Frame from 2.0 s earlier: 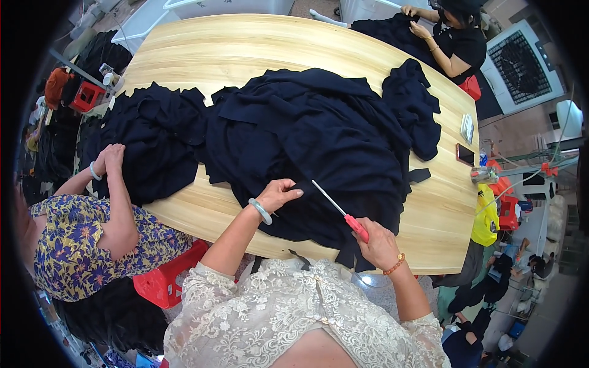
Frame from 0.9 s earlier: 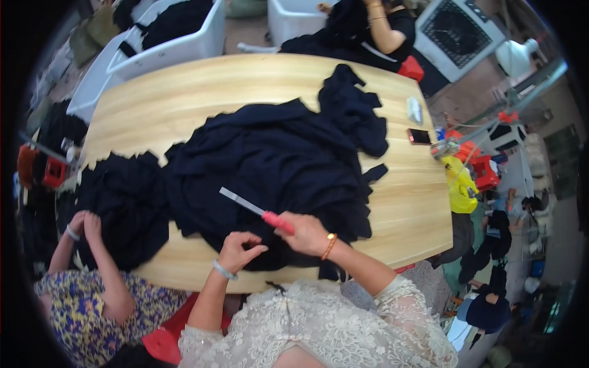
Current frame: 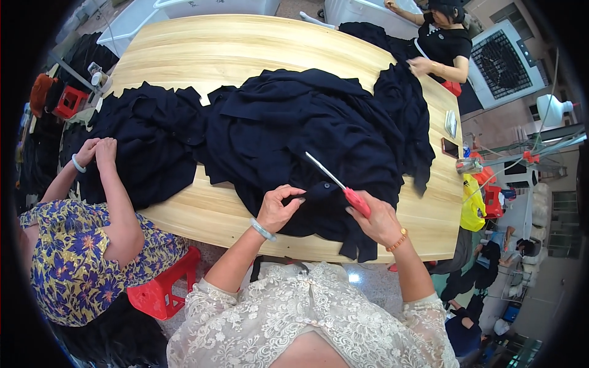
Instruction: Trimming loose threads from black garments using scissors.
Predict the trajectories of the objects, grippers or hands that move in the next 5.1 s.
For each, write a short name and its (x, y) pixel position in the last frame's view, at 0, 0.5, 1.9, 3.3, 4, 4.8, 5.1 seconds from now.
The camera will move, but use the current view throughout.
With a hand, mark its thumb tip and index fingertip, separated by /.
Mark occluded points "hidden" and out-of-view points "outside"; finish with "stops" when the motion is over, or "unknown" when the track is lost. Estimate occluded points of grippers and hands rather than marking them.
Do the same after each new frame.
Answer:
red-handled long-nozzle lighter: (344, 189) (339, 225) (392, 212) (404, 238) (377, 241) (402, 211) (390, 198)
black garment: (405, 115) (405, 115) (405, 115) (422, 184) (401, 201) (348, 160) (332, 159)
left hand: (302, 200)/(304, 195) (293, 193)/(295, 190) (331, 113)/(334, 91) (399, 205)/(393, 189) (353, 236)/(351, 219) (321, 147)/(324, 145) (334, 129)/(331, 130)
right hand: (351, 209)/(353, 195) (351, 247)/(359, 237) (388, 227)/(391, 231) (393, 234)/(396, 223) (364, 252)/(365, 255) (404, 233)/(412, 227) (393, 223)/(403, 206)

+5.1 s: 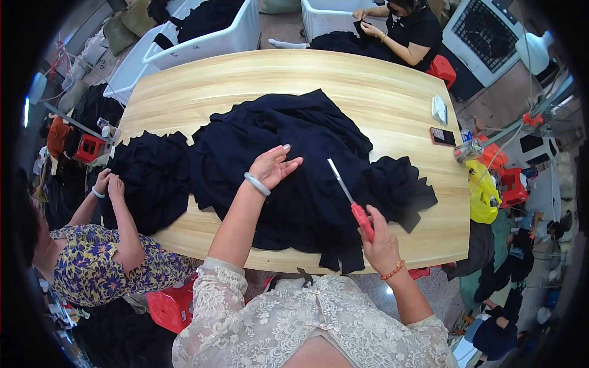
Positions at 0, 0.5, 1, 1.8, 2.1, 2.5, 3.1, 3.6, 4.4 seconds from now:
red-handled long-nozzle lighter: (354, 204) (324, 185) (328, 188) (335, 212) (332, 213) (326, 218) (298, 184) (321, 195) (316, 232)
left hand: (287, 146)/(287, 147) (283, 148)/(285, 152) (281, 150)/(283, 155) (280, 204)/(275, 200) (283, 203)/(281, 201) (280, 201)/(276, 199) (294, 209)/(292, 205) (286, 206)/(282, 205) (283, 186)/(274, 184)
right hand: (363, 230)/(370, 210) (339, 208)/(343, 200) (342, 212)/(343, 200) (353, 231)/(352, 220) (352, 231)/(349, 220) (349, 235)/(348, 225) (313, 207)/(311, 199) (336, 215)/(335, 203) (336, 246)/(331, 233)

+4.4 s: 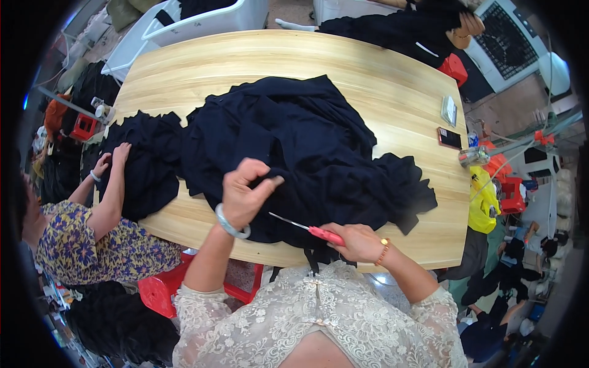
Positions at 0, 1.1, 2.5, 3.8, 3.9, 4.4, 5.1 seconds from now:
red-handled long-nozzle lighter: (310, 229) (400, 183) (473, 163) (382, 166) (382, 172) (343, 227) (332, 207)
black garment: hidden (377, 121) (333, 145) (297, 150) (298, 152) (297, 156) (294, 157)
left hand: (278, 181)/(269, 179) (331, 229)/(355, 215) (269, 124)/(276, 116) (284, 155)/(283, 161) (294, 169)/(286, 175) (293, 181)/(287, 188) (279, 167)/(275, 173)
right hand: (330, 245)/(326, 231) (392, 201)/(396, 209) (437, 191)/(443, 165) (387, 189)/(394, 186) (387, 195)/(395, 190) (356, 242)/(363, 237) (346, 226)/(350, 217)

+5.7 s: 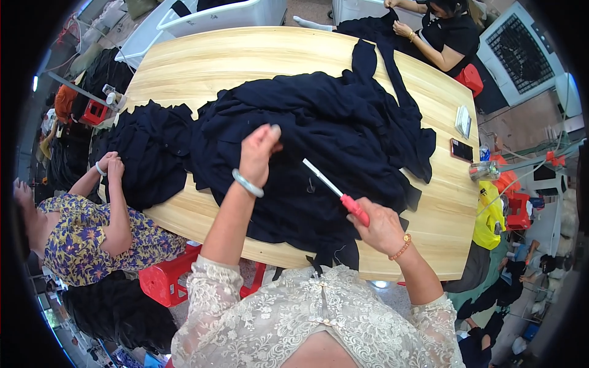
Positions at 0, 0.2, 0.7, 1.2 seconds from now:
red-handled long-nozzle lighter: (342, 197) (356, 192) (341, 208) (331, 211)
left hand: (282, 135)/(283, 136) (283, 152)/(283, 141) (287, 184)/(284, 180) (285, 185)/(284, 182)
right hand: (352, 218)/(358, 210) (361, 211)/(366, 204) (352, 226)/(356, 216) (344, 230)/(352, 224)

